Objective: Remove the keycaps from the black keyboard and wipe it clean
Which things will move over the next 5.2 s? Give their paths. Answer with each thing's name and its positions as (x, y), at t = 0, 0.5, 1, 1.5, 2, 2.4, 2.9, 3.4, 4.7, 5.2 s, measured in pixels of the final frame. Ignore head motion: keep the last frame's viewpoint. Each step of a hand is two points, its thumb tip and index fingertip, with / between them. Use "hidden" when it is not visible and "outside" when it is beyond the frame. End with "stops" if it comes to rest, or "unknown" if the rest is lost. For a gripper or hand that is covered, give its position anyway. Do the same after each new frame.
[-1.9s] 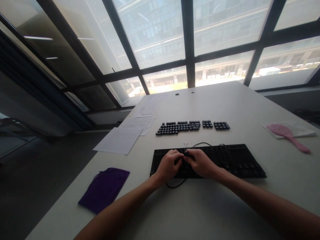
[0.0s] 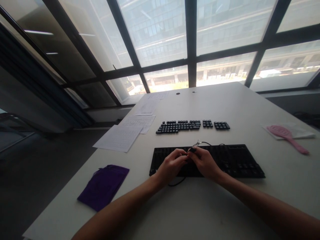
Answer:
wire keycap puller with black handle: (193, 150) (192, 150) (193, 148) (196, 146) (192, 152) (191, 162) (198, 152) (199, 150) (198, 150) (205, 145)
small black keycap: (187, 158) (183, 148) (182, 135) (177, 129) hidden hidden hidden hidden hidden hidden
small black keycap: hidden hidden hidden hidden hidden hidden (194, 161) (192, 156) (182, 132) hidden
left hand: (186, 162)/(189, 161) (183, 149)/(185, 147) (183, 135)/(183, 135) (179, 130)/(179, 130) (188, 158)/(191, 159) (191, 170)/(191, 167) (195, 164)/(194, 163) (190, 161)/(194, 158) (184, 133)/(184, 133) (185, 134)/(186, 134)
right hand: (189, 153)/(188, 157) (190, 151)/(191, 158) (190, 151)/(192, 158) (192, 148)/(193, 156) (190, 157)/(191, 162) (192, 163)/(192, 168) (195, 154)/(196, 160) (194, 152)/(193, 155) (194, 153)/(195, 160) (200, 147)/(201, 154)

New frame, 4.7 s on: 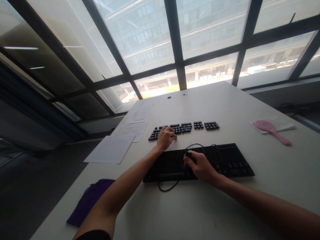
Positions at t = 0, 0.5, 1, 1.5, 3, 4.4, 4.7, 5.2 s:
wire keycap puller with black handle: (188, 154) (194, 149) (186, 162) (192, 154) (192, 152) (192, 166) (196, 159) (198, 154)
small black keycap: hidden hidden hidden (190, 166) (178, 136) hidden hidden hidden
left hand: (176, 138)/(176, 138) (176, 139)/(177, 139) (183, 163)/(186, 164) (191, 171)/(189, 167) (180, 137)/(180, 137) (190, 172)/(192, 171) (196, 173)/(194, 169) (193, 168)/(192, 161)
right hand: (184, 158)/(186, 164) (190, 151)/(192, 158) (186, 165)/(188, 169) (189, 159)/(191, 165) (188, 155)/(189, 161) (192, 168)/(192, 173) (193, 163)/(195, 167) (194, 158)/(194, 161)

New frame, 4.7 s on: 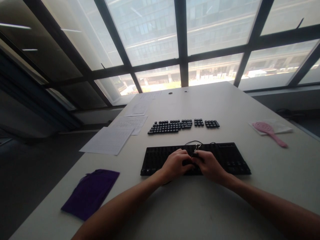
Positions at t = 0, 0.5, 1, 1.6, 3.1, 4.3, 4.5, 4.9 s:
wire keycap puller with black handle: (195, 155) (198, 149) (198, 149) (198, 148) (217, 137) (211, 144) (211, 144) (217, 151)
small black keycap: (193, 162) (192, 156) (193, 157) (183, 143) hidden hidden hidden hidden
left hand: (194, 168)/(193, 164) (192, 163)/(191, 157) (191, 164)/(195, 163) (184, 143)/(186, 142) (204, 172)/(204, 162) (201, 165)/(203, 165) (201, 164)/(204, 163) (197, 162)/(201, 160)
right hand: (192, 158)/(193, 162) (194, 153)/(193, 156) (194, 152)/(193, 156) (195, 150)/(195, 158) (211, 137)/(208, 142) (206, 145)/(206, 152) (206, 145)/(206, 151) (210, 151)/(210, 152)

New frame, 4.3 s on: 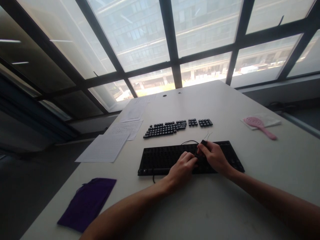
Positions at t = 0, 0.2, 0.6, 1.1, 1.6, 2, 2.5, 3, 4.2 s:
wire keycap puller with black handle: (204, 143) (204, 143) (210, 150) (212, 154) (204, 157) (205, 155) (210, 156) (210, 154) (215, 150)
left hand: (196, 164)/(198, 164) (196, 164)/(199, 163) (192, 162)/(196, 159) (186, 160)/(190, 159) (185, 162)/(190, 162) (185, 163)/(190, 162) (188, 162)/(191, 162) (198, 168)/(198, 162) (202, 168)/(202, 162)
right hand: (199, 144)/(200, 151) (199, 144)/(200, 150) (203, 150)/(204, 151) (205, 155)/(209, 158) (195, 158)/(199, 160) (196, 157)/(201, 159) (201, 155)/(204, 157) (202, 152)/(206, 156) (210, 146)/(211, 150)

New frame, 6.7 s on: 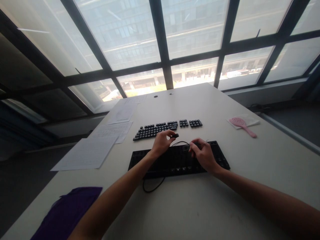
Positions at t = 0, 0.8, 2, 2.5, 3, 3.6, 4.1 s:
wire keycap puller with black handle: (197, 145) (197, 146) (197, 146) (203, 140) (202, 140) (192, 136) (195, 151)
thin metal stabilizer wire: hidden hidden hidden hidden (174, 136) (182, 142) (184, 158)
left hand: (177, 139)/(177, 136) (175, 132)/(175, 131) (173, 131)/(173, 130) (172, 134)/(172, 135) (173, 137)/(173, 139) (179, 141)/(178, 142) (181, 158)/(180, 160)
right hand: (190, 143)/(191, 146) (190, 143)/(190, 146) (190, 143)/(191, 146) (195, 138)/(195, 139) (194, 138)/(194, 140) (184, 140)/(185, 142) (189, 155)/(191, 160)

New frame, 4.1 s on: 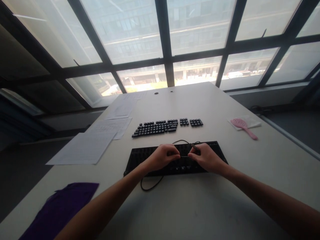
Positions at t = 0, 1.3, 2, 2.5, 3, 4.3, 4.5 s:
wire keycap puller with black handle: (195, 150) (191, 159) (190, 158) (189, 157) (207, 135) (204, 152) (206, 150)
left hand: (180, 157)/(179, 158) (181, 163)/(182, 165) (181, 164)/(181, 163) (181, 164)/(181, 162) (184, 151)/(186, 152) (205, 168)/(199, 162) (202, 164)/(201, 159)
right hand: (188, 154)/(191, 159) (190, 161)/(193, 165) (190, 162)/(192, 164) (189, 162)/(190, 164) (201, 133)/(193, 135) (198, 155)/(201, 158) (200, 151)/(201, 156)

